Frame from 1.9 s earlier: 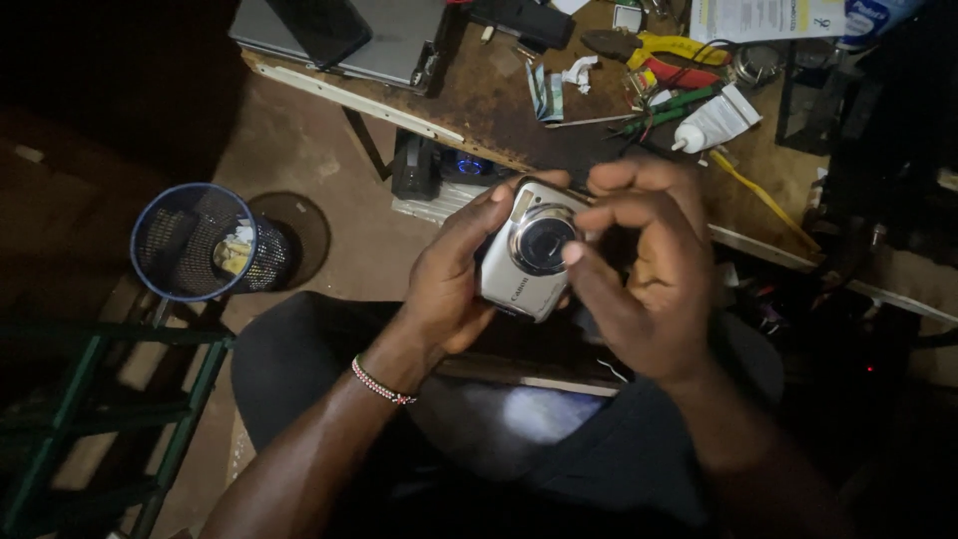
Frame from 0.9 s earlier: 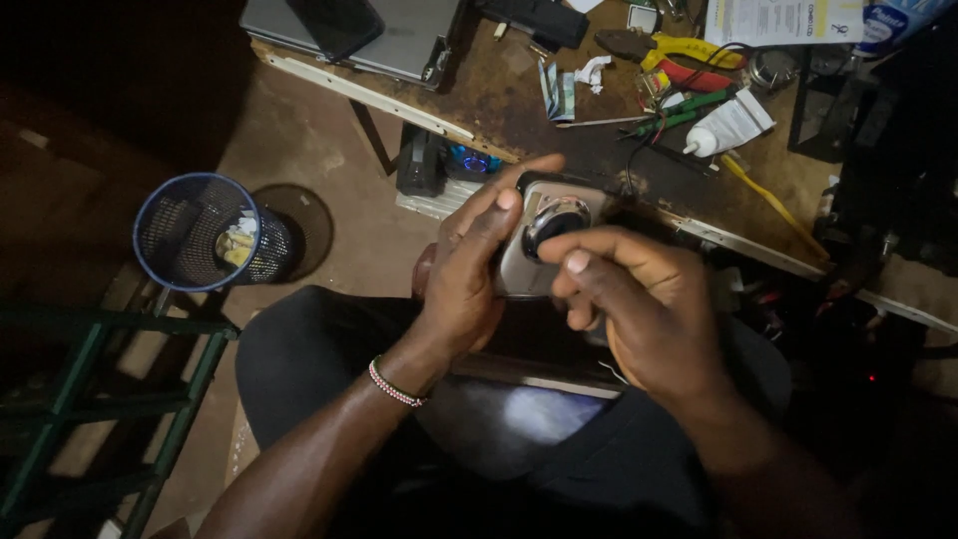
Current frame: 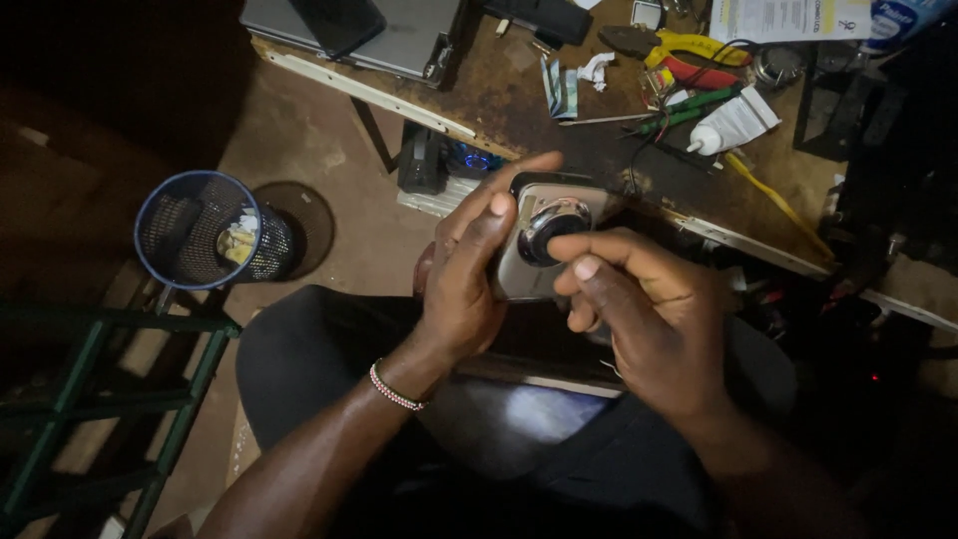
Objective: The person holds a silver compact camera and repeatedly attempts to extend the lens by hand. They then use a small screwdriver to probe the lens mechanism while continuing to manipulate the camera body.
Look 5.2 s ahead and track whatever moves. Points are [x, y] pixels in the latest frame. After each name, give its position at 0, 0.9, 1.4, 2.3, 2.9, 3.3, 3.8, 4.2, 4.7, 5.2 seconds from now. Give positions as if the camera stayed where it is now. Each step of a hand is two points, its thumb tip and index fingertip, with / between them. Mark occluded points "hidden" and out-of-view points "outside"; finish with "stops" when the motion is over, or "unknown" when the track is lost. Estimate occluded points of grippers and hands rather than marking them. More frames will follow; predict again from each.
silver compact camera: [549, 240] [530, 226] [488, 205] [473, 200] [468, 200] [464, 201] [491, 210] [542, 256] [549, 262] [551, 264]
thin metal screwdriver-like tool: hidden hidden hidden hidden hidden hidden [785, 112] [738, 263] [708, 301] [711, 304]
left hand: [505, 197]/[556, 162] [536, 216]/[530, 155] [482, 185]/[490, 159] [474, 181]/[478, 156] [460, 179]/[467, 151] [453, 177]/[458, 152] [422, 169]/[508, 149] [488, 203]/[548, 181] [501, 211]/[566, 191] [503, 210]/[568, 193]
right hand: [586, 261]/[557, 247] [817, 125]/[798, 106] [826, 95]/[802, 89] [682, 153]/[680, 139] [681, 164]/[674, 142] [669, 168]/[696, 163] [765, 104]/[764, 133] [715, 272]/[701, 247] [656, 301]/[641, 283] [639, 292]/[622, 282]

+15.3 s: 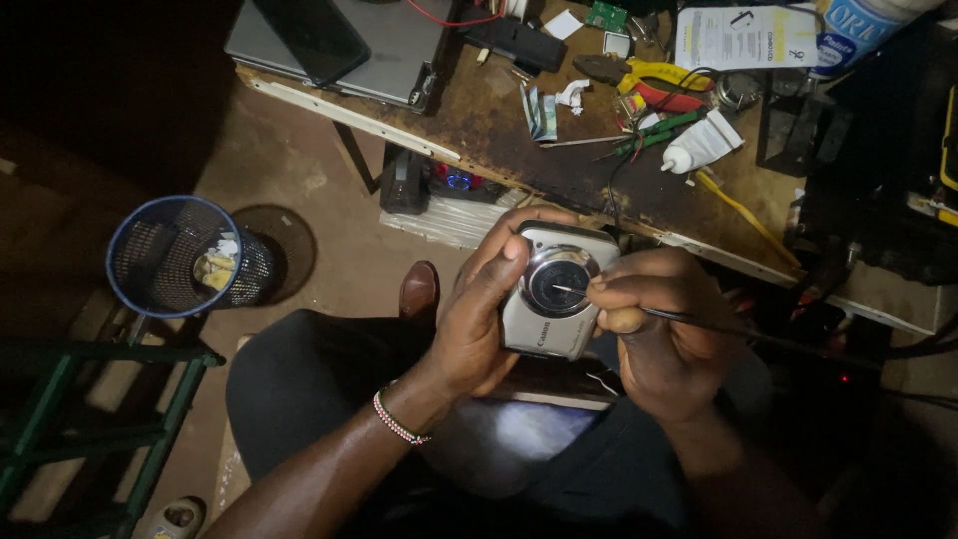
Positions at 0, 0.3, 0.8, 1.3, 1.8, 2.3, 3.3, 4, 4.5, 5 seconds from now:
thin metal screwdriver-like tool: [708, 325] [705, 325] [707, 327] [708, 324] [722, 315] [755, 299] [679, 392] stops
left hand: [514, 243]/[568, 226] [518, 242]/[568, 225] [517, 244]/[568, 227] [517, 242]/[568, 225] [517, 240]/[569, 223] [572, 275]/[557, 222] [515, 309]/[553, 216] stops
right hand: [626, 313]/[601, 297] [622, 314]/[598, 298] [622, 314]/[599, 298] [625, 313]/[599, 302] [649, 310]/[622, 303] [728, 303]/[673, 305] [601, 342]/[594, 325] [597, 339]/[590, 318] stops

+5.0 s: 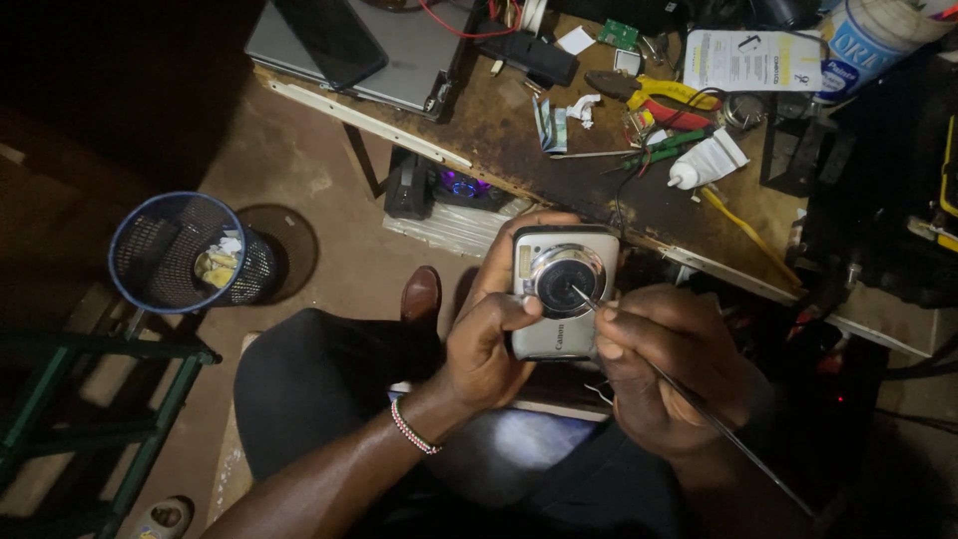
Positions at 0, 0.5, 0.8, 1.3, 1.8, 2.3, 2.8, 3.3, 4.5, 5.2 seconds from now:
thin metal screwdriver-like tool: [693, 401] [692, 401] [688, 411] [681, 417] [677, 417] [686, 411] [682, 413] [686, 409] [661, 421] [644, 421]
left hand: [536, 312]/[569, 221] [533, 306]/[567, 220] [530, 312]/[572, 222] [537, 314]/[579, 228] [533, 313]/[575, 229] [532, 311]/[573, 227] [531, 314]/[576, 228] [539, 317]/[574, 225] [532, 318]/[578, 231] [527, 320]/[582, 237]
right hand: [616, 340]/[611, 323] [618, 336]/[610, 322] [614, 354]/[604, 334] [607, 358]/[600, 334] [609, 362]/[599, 338] [617, 356]/[605, 331] [609, 352]/[601, 337] [607, 348]/[601, 333] [598, 373]/[591, 346] [589, 371]/[582, 343]

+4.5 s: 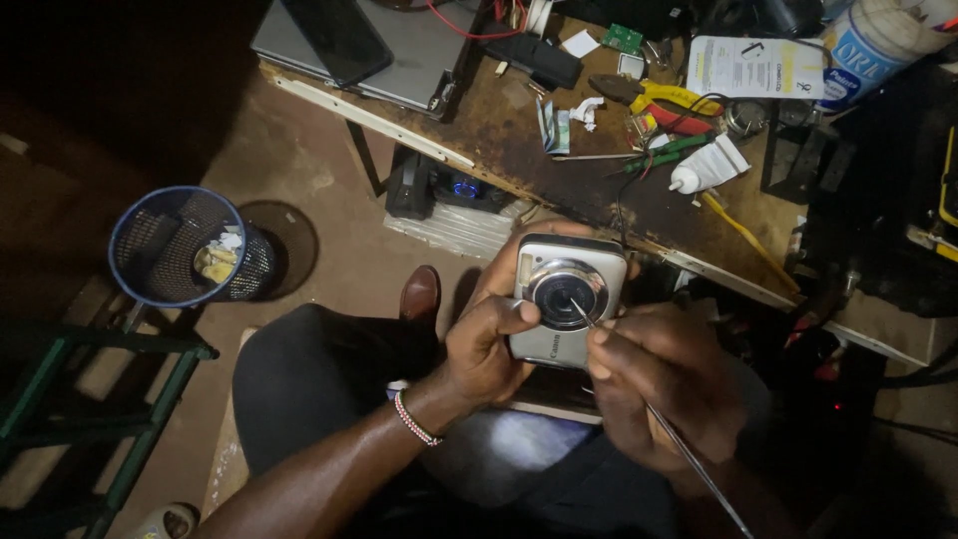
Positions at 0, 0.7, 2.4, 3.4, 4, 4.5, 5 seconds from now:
silver compact camera: [566, 301] [562, 301] [576, 279] [536, 215] [558, 253] [568, 258] [566, 261]
thin metal screwdriver-like tool: [663, 421] [646, 420] [698, 245] [591, 208] [599, 236] [607, 267] [604, 269]
left hand: [535, 316]/[583, 231] [531, 317]/[587, 237] [585, 282]/[575, 248] [547, 239]/[537, 198] [555, 254]/[549, 187] [554, 262]/[558, 180] [556, 277]/[558, 186]
right hand: [600, 372]/[594, 345] [592, 370]/[585, 342] [660, 256]/[639, 235] [573, 220]/[581, 194] [581, 253]/[591, 199] [573, 260]/[595, 204] [589, 259]/[603, 201]

